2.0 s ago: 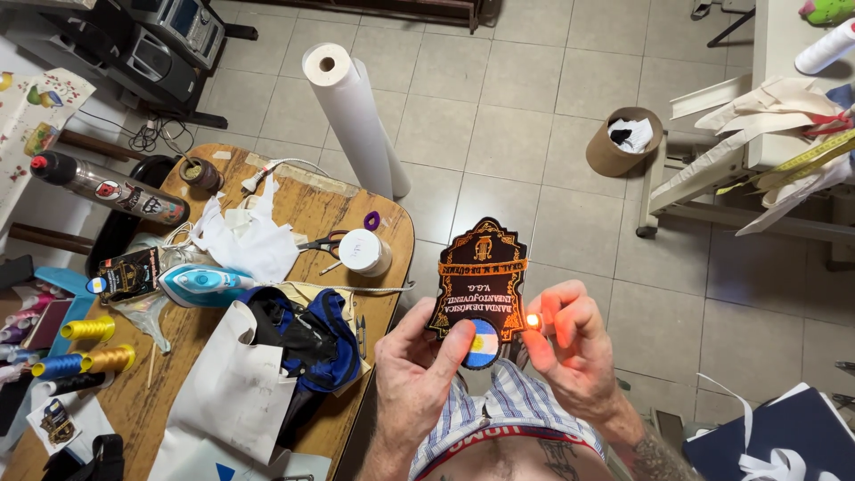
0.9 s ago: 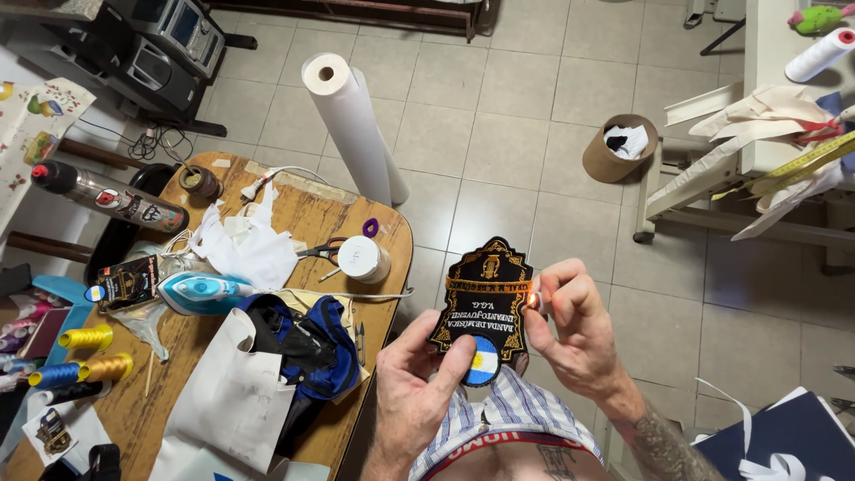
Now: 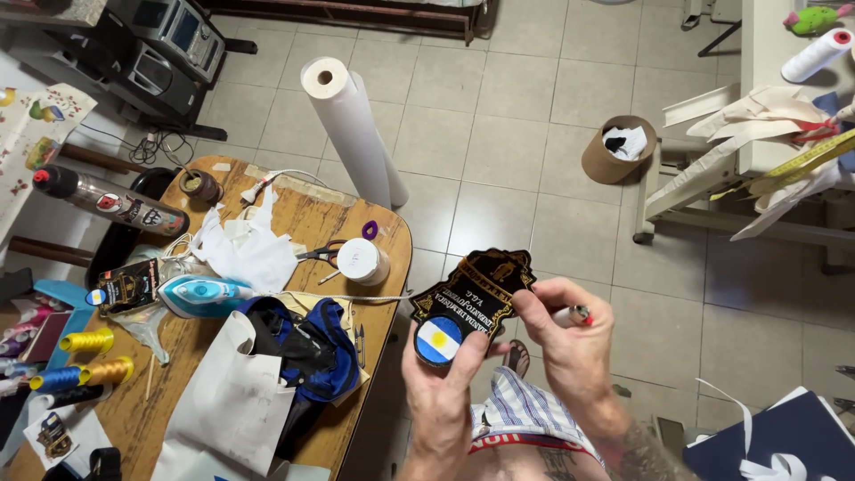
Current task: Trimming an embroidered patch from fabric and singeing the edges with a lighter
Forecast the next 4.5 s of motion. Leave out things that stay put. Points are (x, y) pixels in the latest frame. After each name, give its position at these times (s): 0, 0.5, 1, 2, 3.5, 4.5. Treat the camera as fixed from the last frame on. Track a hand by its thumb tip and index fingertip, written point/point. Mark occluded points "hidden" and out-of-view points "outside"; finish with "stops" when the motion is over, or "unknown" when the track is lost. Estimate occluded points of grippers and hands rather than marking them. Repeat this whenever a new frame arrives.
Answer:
black and gold embroidered patch with flag: (470, 302) (456, 306) (462, 310) (441, 306) (457, 318) (444, 308)
small lighter: (572, 317) (546, 340) (518, 346) hidden (570, 275) (533, 346)
left hand: (481, 334)/(463, 306) (474, 327)/(456, 339) (479, 332)/(467, 321) (464, 312)/(454, 311) (479, 327)/(465, 310) (473, 318)/(448, 309)
right hand: (521, 300)/(524, 302) (533, 344)/(552, 328) (506, 353)/(537, 349) (537, 339)/(539, 322) (530, 298)/(568, 268) (516, 346)/(538, 352)

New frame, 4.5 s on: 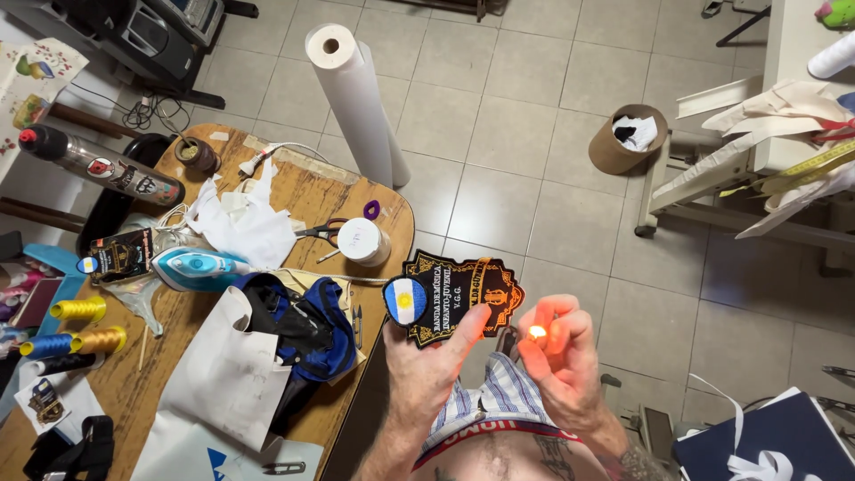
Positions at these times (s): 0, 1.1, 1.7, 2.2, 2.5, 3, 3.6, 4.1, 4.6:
black and gold embroidered patch with flag: (453, 298) (460, 304) (462, 305) (464, 307) (464, 308) (449, 299) (463, 288) (468, 297) (473, 301)
small lighter: (544, 342) hidden (532, 339) (545, 324) (551, 315) (575, 293) (530, 347) (533, 339) (544, 325)
left hand: (484, 310)/(456, 299) (489, 319)/(445, 295) (490, 316)/(469, 292) (492, 321)/(470, 298) (492, 325)/(472, 302) (469, 310)/(398, 324) (482, 307)/(483, 313) (488, 319)/(485, 321) (490, 324)/(490, 318)
right hand: (525, 342)/(549, 348) (559, 324)/(534, 311) (518, 346)/(551, 338) (529, 331)/(563, 326) (534, 323)/(570, 320) (562, 305)/(588, 295) (516, 352)/(545, 353) (516, 345)/(550, 348) (526, 331)/(560, 334)

